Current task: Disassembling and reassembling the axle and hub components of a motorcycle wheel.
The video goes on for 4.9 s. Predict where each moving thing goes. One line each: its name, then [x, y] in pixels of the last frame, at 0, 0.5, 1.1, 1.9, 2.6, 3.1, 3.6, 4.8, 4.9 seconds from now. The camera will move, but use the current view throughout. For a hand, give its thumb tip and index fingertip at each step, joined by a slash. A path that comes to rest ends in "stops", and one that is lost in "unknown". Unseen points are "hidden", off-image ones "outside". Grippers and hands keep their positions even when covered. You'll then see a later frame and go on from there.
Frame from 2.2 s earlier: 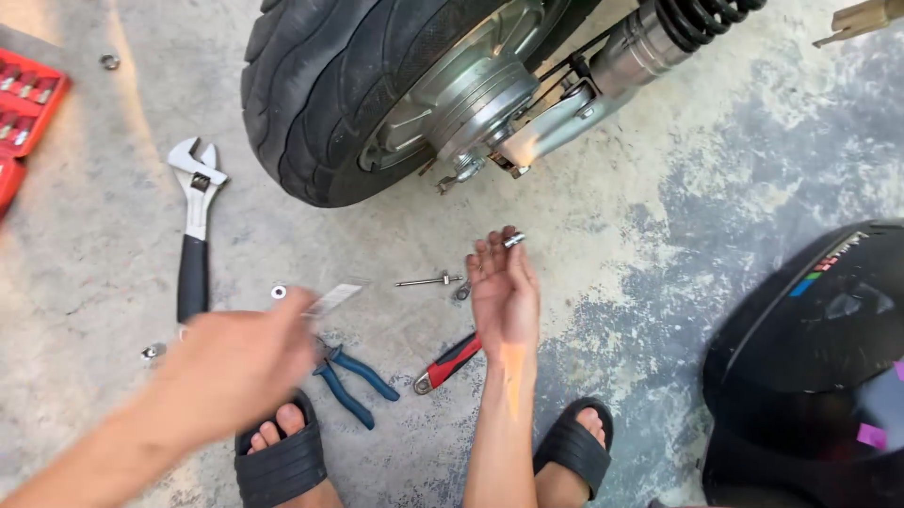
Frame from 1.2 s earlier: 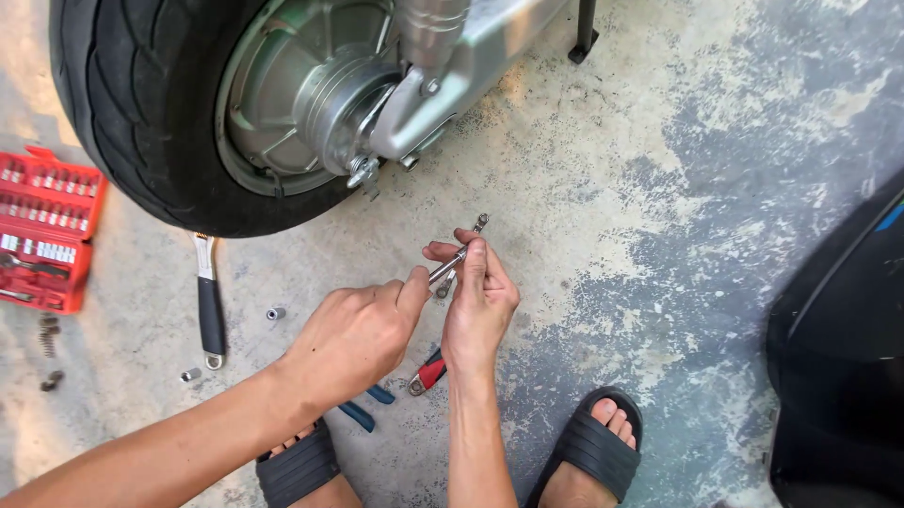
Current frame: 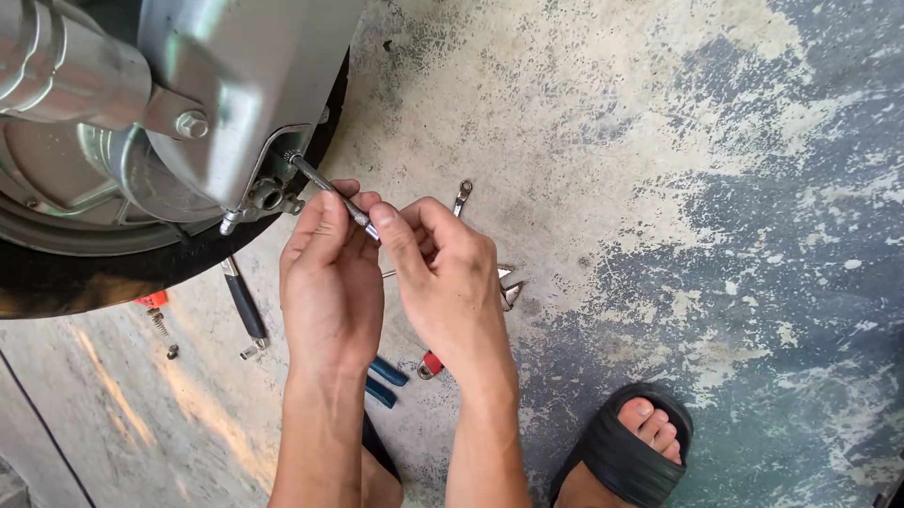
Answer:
chrome socket extension bar: [333, 195] [326, 207] [315, 202] [325, 195] [340, 204] [337, 200] [339, 193] [349, 356] [345, 359]
left hand: [323, 199]/[349, 191] [313, 212]/[338, 198] [303, 208]/[327, 190] [304, 195]/[325, 179] [287, 192]/[331, 177] [296, 200]/[329, 180] [290, 196]/[334, 176] [347, 361]/[357, 354] [343, 364]/[352, 357]
right hand: [382, 211]/[393, 242] [365, 225]/[384, 256] [351, 238]/[352, 249] [357, 222]/[367, 237] [360, 243]/[381, 221] [362, 240]/[386, 221] [369, 228]/[386, 214] [278, 175]/[285, 154] [295, 171]/[300, 150]

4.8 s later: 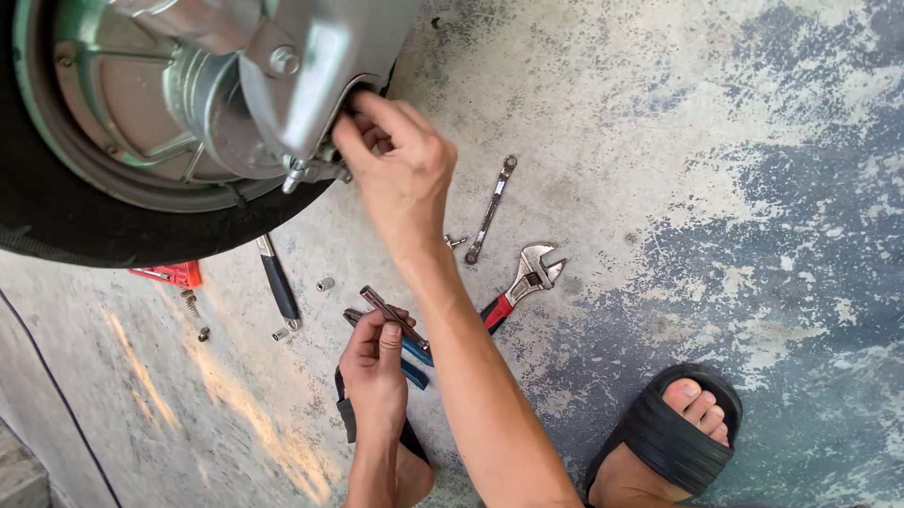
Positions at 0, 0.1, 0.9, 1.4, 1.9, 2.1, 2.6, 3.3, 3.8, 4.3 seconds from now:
chrome socket extension bar: [394, 317] [391, 320] [115, 426] [169, 382] [203, 281] [186, 247] [159, 135] [140, 52] [183, 157] [161, 144]
short dark bolt: hidden hidden [199, 395] hidden hidden hidden hidden [147, 155] stops
steel axle nut: hidden hidden hidden [159, 7] [159, 7] [159, 7] [159, 7] [149, 66] [155, 149] [155, 149]
left hand: [393, 322]/[401, 317] [388, 325]/[397, 319] [133, 443]/[163, 410] [181, 380]/[190, 369] [212, 279]/[211, 281] [194, 243]/[189, 244] [173, 145]/[162, 140] [158, 75]/[154, 75] [188, 165]/[184, 166] [171, 150]/[165, 150]
right hand: [346, 118]/[353, 97] [361, 115]/[367, 93] [142, 430]/[128, 416] [206, 379]/[180, 357] [280, 239]/[274, 212] [281, 236]/[272, 207] [293, 229]/[286, 199] stops

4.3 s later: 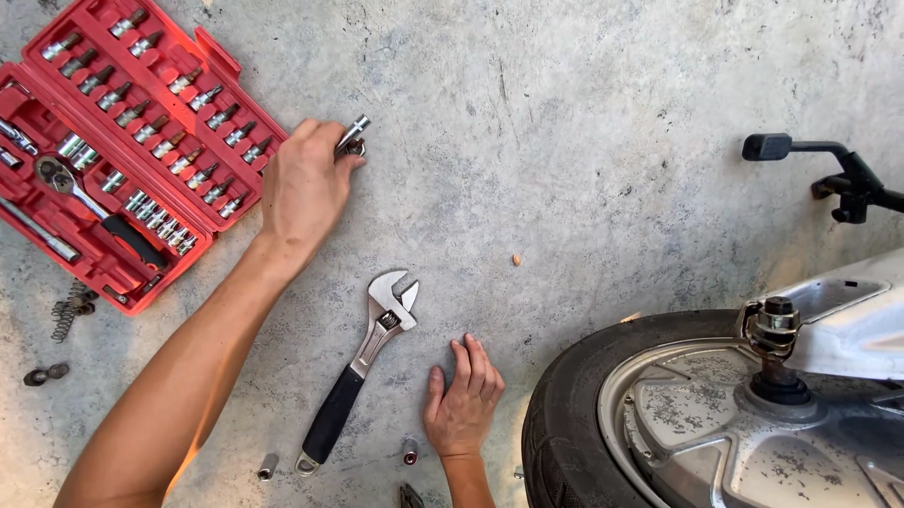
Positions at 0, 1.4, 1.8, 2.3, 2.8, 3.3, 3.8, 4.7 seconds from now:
chrome socket extension bar: [349, 135] outside outside outside hidden hidden hidden outside
sliding T-handle bar: [550, 475] [550, 475] [548, 467] [562, 485] [662, 375] outside outside [753, 62]
left hand: [358, 159]/[344, 144] outside outside outside unknown
right hand: [436, 369]/[457, 342] [457, 396]/[473, 363] [556, 494]/[564, 474] outside outside outside outside outside/[825, 11]

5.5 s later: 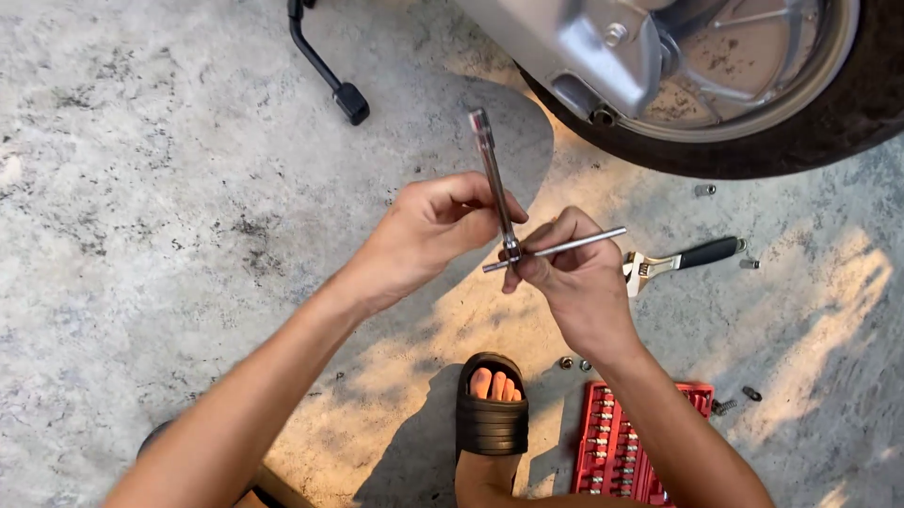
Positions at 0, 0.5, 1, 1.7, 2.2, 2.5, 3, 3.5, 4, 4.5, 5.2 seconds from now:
chrome socket extension bar: [494, 183] [515, 177] [549, 137] [540, 134] [530, 150] [544, 144] [518, 156] [526, 152] stops
sliding T-handle bar: [554, 250] [470, 224] [534, 180] [552, 207] [526, 216] [542, 216] [483, 198] [515, 209] [506, 193] [482, 188] [510, 204]
left hand: [496, 229]/[509, 219] [500, 201]/[494, 214] [547, 155]/[519, 169] [511, 152]/[533, 171] [517, 198]/[493, 156] [543, 219]/[506, 200] [471, 200]/[481, 218] [501, 184]/[495, 127] [523, 192]/[484, 211] [476, 184]/[506, 235] [476, 175]/[522, 215]
right hand: [523, 260]/[537, 256] [523, 264]/[495, 278] [518, 276]/[494, 299] [604, 220]/[553, 220] [542, 147]/[519, 143] [545, 151]/[517, 146] [528, 147]/[512, 151] [529, 144]/[515, 150] [540, 149]/[514, 149] [527, 150]/[510, 140] [531, 149]/[520, 141]

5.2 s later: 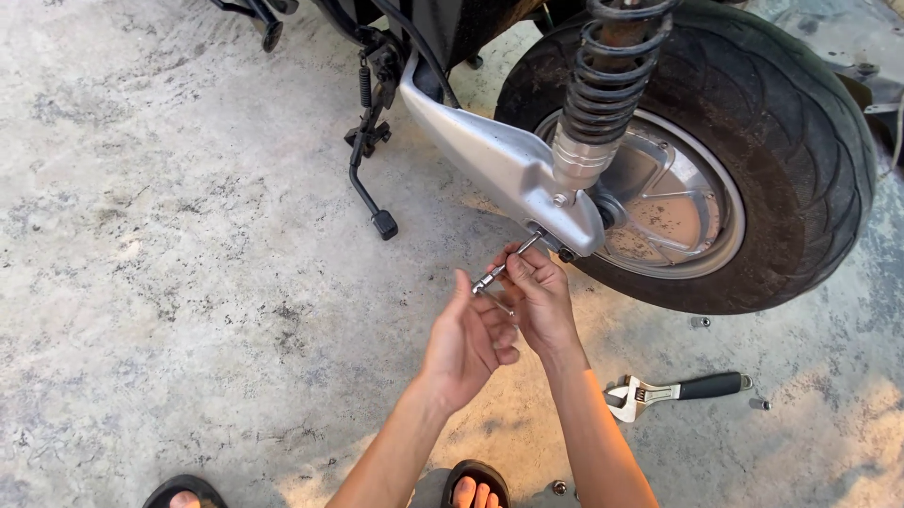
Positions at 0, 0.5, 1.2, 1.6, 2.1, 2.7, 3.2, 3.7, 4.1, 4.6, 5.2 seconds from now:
chrome socket extension bar: [508, 260] [507, 261] [511, 258] [515, 259] [516, 257] [513, 258] [512, 260] [514, 255] [514, 253] [525, 243] [519, 247]
sliding T-handle bar: [493, 299] [494, 293] [488, 288] [494, 296] [493, 295] [494, 290] [490, 296] [476, 283] [493, 289] [489, 276] [495, 272]
left hand: [464, 273]/[496, 308] [480, 275]/[506, 291] [492, 297]/[473, 277] [470, 287]/[494, 325] [493, 281]/[489, 303] [472, 274]/[500, 320] [490, 286]/[485, 305] [454, 297]/[463, 232] [492, 273]/[501, 284] [465, 284]/[455, 286] [450, 287]/[450, 288]
right hand: [515, 258]/[508, 252] [515, 256]/[507, 252] [516, 256]/[506, 250] [521, 257]/[508, 244] [523, 256]/[512, 244] [523, 254]/[511, 243] [522, 254]/[512, 243] [520, 250]/[512, 245] [528, 245]/[515, 240] [537, 231]/[527, 234] [532, 232]/[524, 233]

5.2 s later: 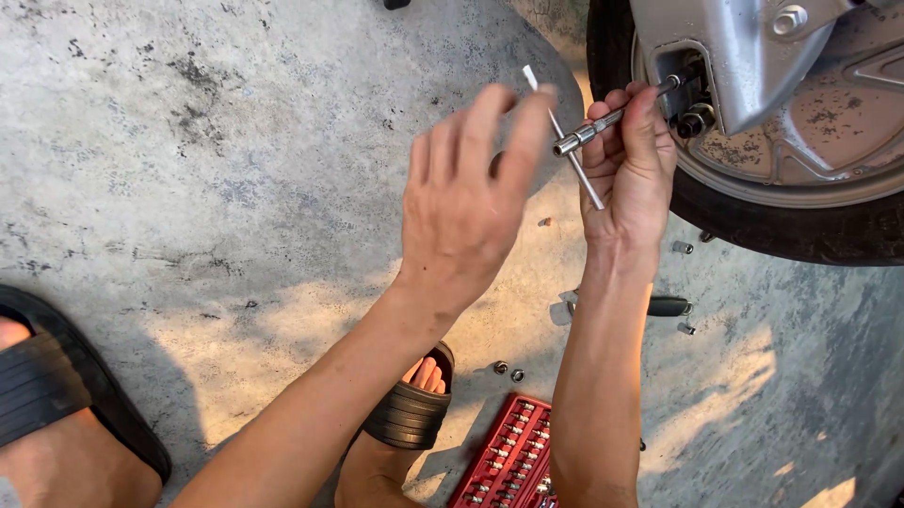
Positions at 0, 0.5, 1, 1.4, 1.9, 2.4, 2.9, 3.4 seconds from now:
chrome socket extension bar: [619, 113] [620, 119] [627, 121] [613, 124] [637, 125] [601, 144] [568, 253] [590, 356]
sliding T-handle bar: [564, 138] [573, 168] [589, 165] [551, 143] [574, 140] [541, 186] [522, 302] [547, 370]
short dark bolt: [685, 76] hidden hidden hidden hidden hidden [633, 199] hidden
left hand: [537, 141]/[524, 142] [608, 116]/[570, 156] [583, 162]/[592, 128] [556, 145]/[552, 203] [625, 113]/[587, 171] [526, 68]/[522, 121] [659, 138]/[650, 147] [589, 275]/[581, 273]
right hand: [655, 98]/[633, 94] [647, 109]/[632, 82] [656, 102]/[620, 115] [616, 114]/[606, 98] [676, 110]/[644, 79] [620, 127]/[604, 134] [565, 247]/[554, 241] [588, 368]/[580, 356]

